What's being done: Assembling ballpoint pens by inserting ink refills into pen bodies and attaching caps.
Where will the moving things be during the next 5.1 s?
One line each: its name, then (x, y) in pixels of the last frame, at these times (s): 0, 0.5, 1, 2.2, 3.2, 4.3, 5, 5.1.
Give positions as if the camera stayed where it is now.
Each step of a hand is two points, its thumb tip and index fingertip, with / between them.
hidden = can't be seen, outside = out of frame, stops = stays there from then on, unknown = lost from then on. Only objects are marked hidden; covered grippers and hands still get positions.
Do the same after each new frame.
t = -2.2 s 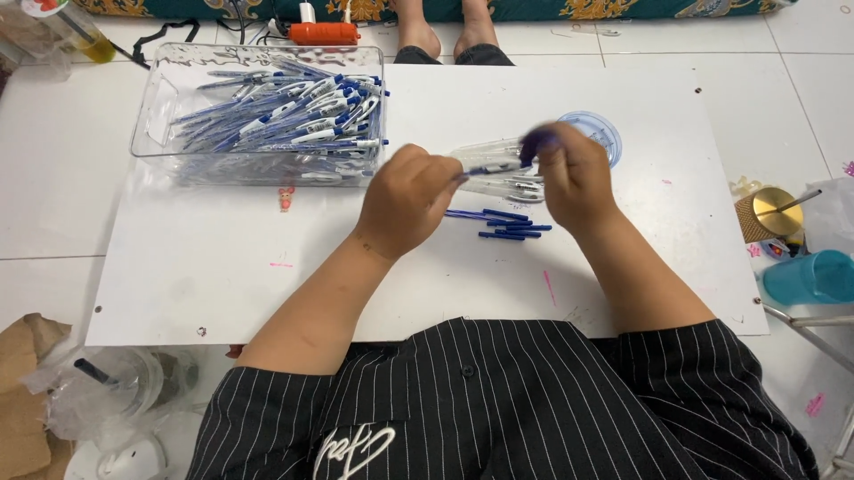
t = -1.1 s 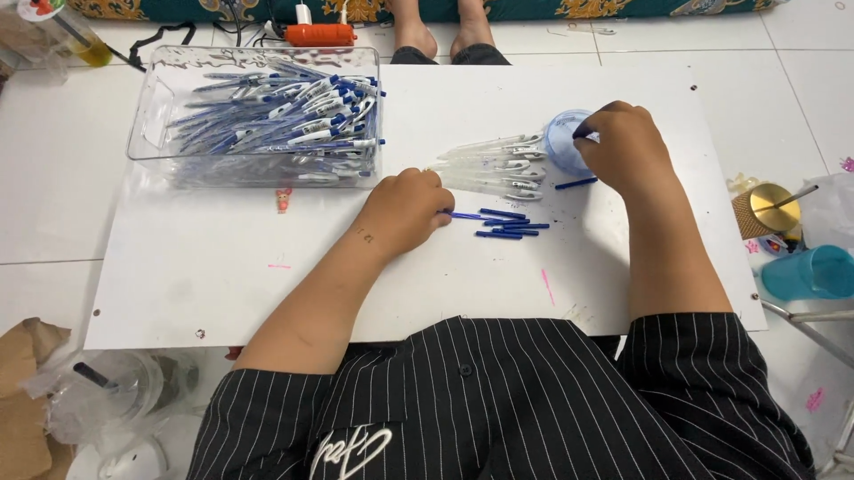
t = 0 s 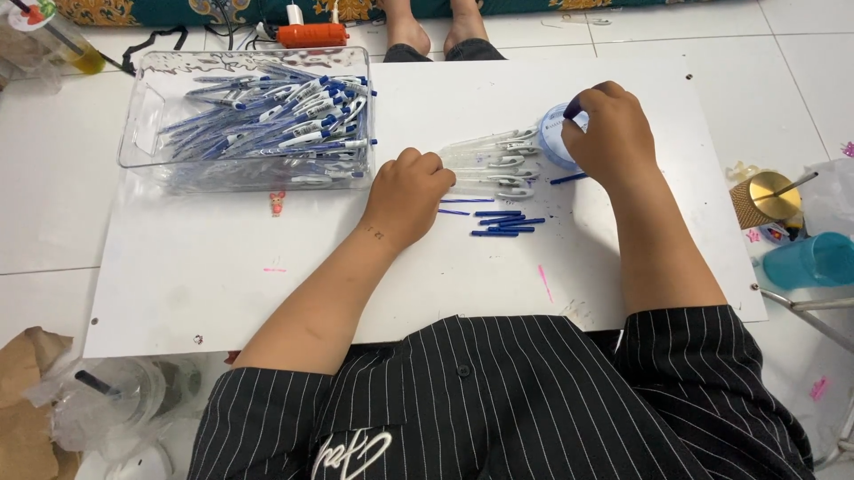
clear pen body with white clip: hidden (482, 152) (473, 132) (466, 126) (467, 132) (465, 130) (481, 147) (481, 147)
thin blue ink refill: (460, 200) (460, 200) (460, 200) (460, 200) (561, 98) (460, 135) hidden hidden
blue pen cap tube: (568, 179) (568, 179) (568, 179) (568, 179) (568, 179) (566, 179) (555, 119) (552, 121)
left hand: (436, 184)/(445, 184) (426, 163)/(436, 159) (403, 135)/(408, 127) (435, 161)/(445, 150) (422, 166)/(441, 148) (421, 155)/(432, 149) (428, 177)/(448, 155) (427, 178)/(448, 157)
right hand: (575, 126)/(576, 113) (563, 111)/(562, 109) (565, 123)/(569, 114) (510, 148)/(508, 106) (615, 79)/(594, 84) (581, 186)/(570, 165) (552, 128)/(548, 116) (547, 131)/(544, 120)

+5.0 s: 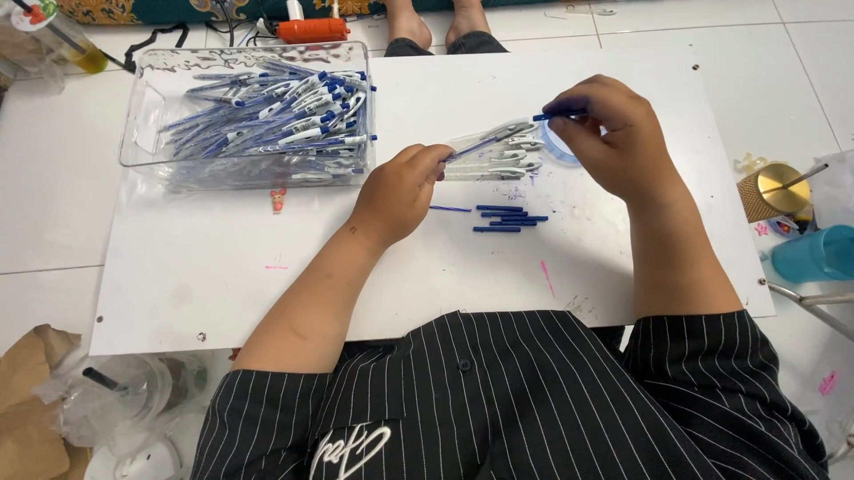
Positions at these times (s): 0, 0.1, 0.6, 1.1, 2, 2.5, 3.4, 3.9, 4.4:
clear pen body with white clip: (483, 144) (483, 144) (485, 150) (477, 150) (482, 153) (483, 141) (369, 136) (455, 127) (455, 127)
clear pen body with white clip: hidden hidden hidden hidden hidden hidden hidden (477, 181) (481, 159)
blue pen cap tube: (558, 115) (555, 117) (550, 132) (526, 136) (534, 128) (539, 122) hidden hidden hidden
left hand: (430, 175)/(450, 152) (429, 175)/(450, 154) (431, 174)/(455, 153) (432, 159)/(450, 151) (440, 170)/(454, 160) (431, 158)/(450, 144) (426, 153)/(455, 137) (430, 185)/(439, 189) (427, 174)/(443, 161)
right hand: (554, 124)/(550, 112) (549, 127)/(547, 116) (534, 146)/(538, 129) (535, 119)/(514, 105) (535, 116)/(530, 136) (558, 100)/(531, 105) (575, 103)/(573, 98) (594, 121)/(587, 115) (601, 130)/(597, 118)

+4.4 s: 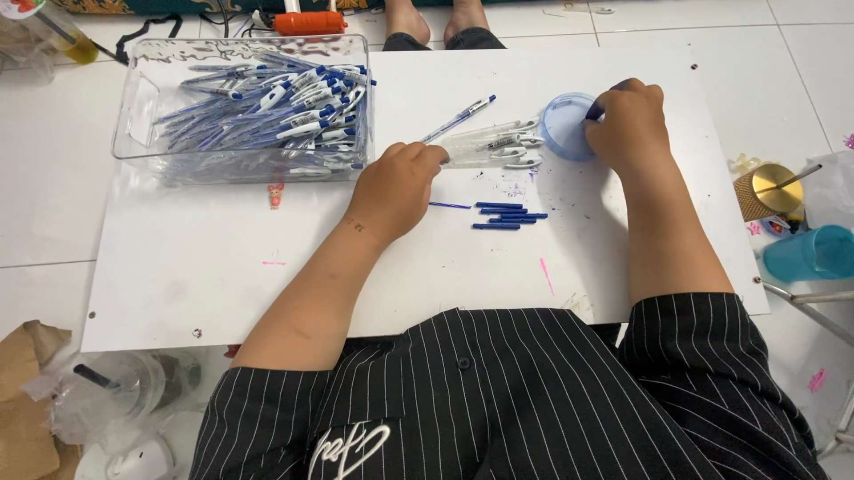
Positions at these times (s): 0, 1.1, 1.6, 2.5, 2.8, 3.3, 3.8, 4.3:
clear pen body with white clip: (480, 156) (482, 147) (483, 150) (472, 122) (462, 117) (471, 131) stops
thin blue ink refill: (447, 205) (447, 205) (447, 205) (442, 207) (460, 166) (578, 93) (464, 141) (463, 143)
left hand: (425, 171)/(442, 158) (427, 176)/(448, 164) (426, 177)/(450, 162) (434, 153)/(443, 144) (425, 146)/(433, 138) (429, 159)/(439, 146) stops
right hand: (600, 128)/(596, 116) (586, 102)/(582, 105) (541, 129)/(536, 125) (467, 207)/(462, 196) (509, 158)/(504, 162) (643, 66)/(630, 63) (529, 151)/(560, 47) (502, 208)/(495, 186)

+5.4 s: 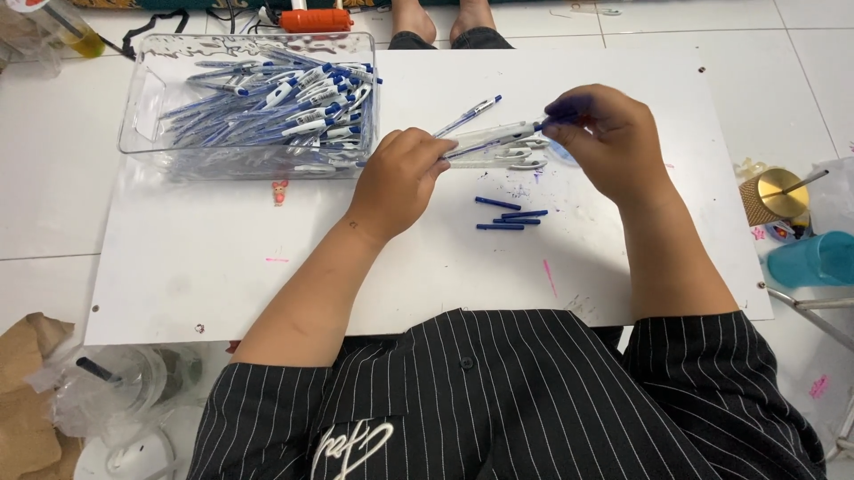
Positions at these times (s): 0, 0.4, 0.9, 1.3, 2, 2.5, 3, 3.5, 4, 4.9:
clear pen body with white clip: (488, 141) (492, 139) (486, 144) (488, 146) (498, 145) (491, 141) (492, 142) (498, 151) (408, 90) hidden
left hand: (441, 163)/(454, 143) (439, 162)/(454, 148) (445, 157)/(454, 152) (442, 161)/(455, 161) (454, 159)/(461, 159) (442, 153)/(454, 150) (448, 158)/(459, 156) (457, 167)/(464, 166) (354, 102)/(371, 84) (452, 158)/(469, 125)
right hand: (549, 130)/(552, 111) (549, 114)/(549, 114) (538, 115)/(538, 124) (545, 114)/(537, 120) (551, 105)/(531, 134) (546, 115)/(540, 124) (542, 116)/(538, 120) (549, 104)/(539, 145) (617, 81)/(598, 72) (582, 103)/(584, 98)

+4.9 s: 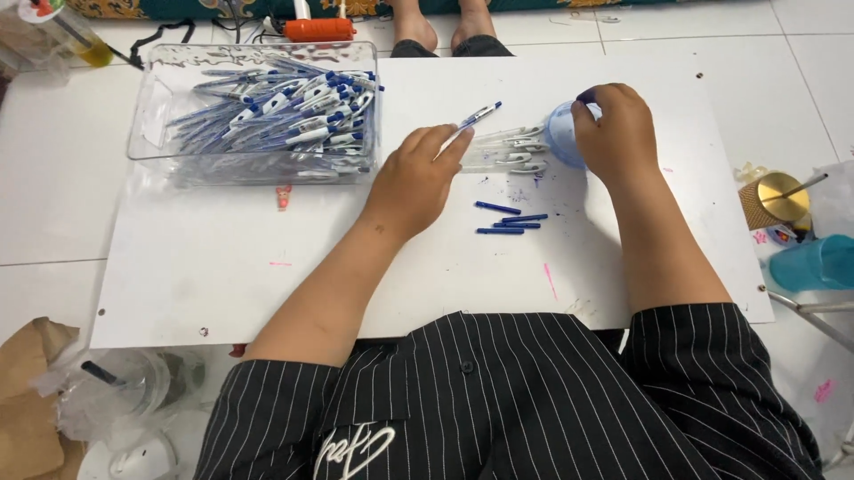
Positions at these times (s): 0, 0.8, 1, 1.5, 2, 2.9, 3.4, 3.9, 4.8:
bunch of blue pen cap tubes: (508, 219) (508, 219) (508, 219) (508, 219) (508, 219) (508, 219) (497, 218) (587, 194) (616, 195)
bunch of clear pen bodies: (502, 152) (502, 152) (501, 156) (500, 161) (493, 157) (493, 157) (493, 157) (511, 139) (494, 131)
left hand: (452, 163)/(468, 130) (447, 169)/(452, 145) (461, 185)/(465, 172) (468, 187)/(462, 185) (437, 159)/(439, 156) (456, 137)/(451, 131) (450, 109)/(448, 113) (497, 154)/(475, 130) (480, 139)/(468, 102)
right hand: (581, 108)/(582, 102) (584, 125)/(586, 119) (579, 119)/(583, 107) (576, 112)/(575, 110) (609, 113)/(610, 105) (513, 226)/(509, 164) (504, 228)/(492, 216) (592, 207)/(586, 191) (597, 206)/(608, 177)

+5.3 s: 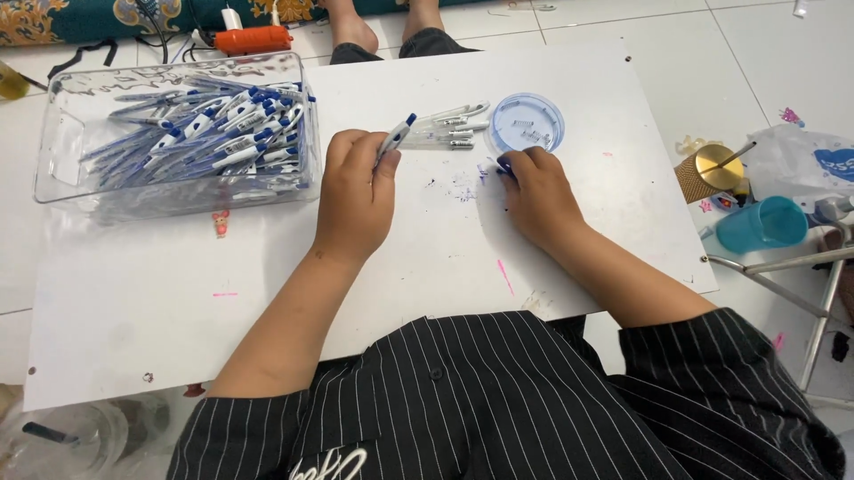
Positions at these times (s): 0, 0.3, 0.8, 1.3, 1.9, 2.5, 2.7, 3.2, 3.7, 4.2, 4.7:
clear pen body with white clip: (388, 145) (376, 152) (385, 165) (399, 179) (412, 191) (413, 192) (414, 192) (415, 192) (409, 180) (398, 168) (416, 173)
bunch of clear pen bodies: (440, 129) (440, 129) (440, 129) (440, 129) (440, 129) (440, 129) (440, 129) (440, 129) (427, 136) (399, 128) (417, 128)
left hand: (393, 149)/(394, 145) (379, 155)/(376, 156) (391, 167)/(386, 164) (402, 181)/(401, 176) (414, 191)/(414, 183) (415, 192)/(414, 181) (415, 193)/(414, 181) (416, 196)/(415, 184) (410, 183)/(412, 170) (399, 175)/(404, 159) (416, 182)/(408, 146)
right hand: (509, 178)/(505, 162) (505, 161)/(509, 145) (512, 163)/(522, 135) (549, 190)/(549, 166) (503, 166)/(510, 125) (498, 154)/(505, 143) (497, 152)/(505, 142) (505, 139)/(504, 135) (455, 153)/(441, 127) (420, 132)/(404, 93) (455, 143)/(456, 145)

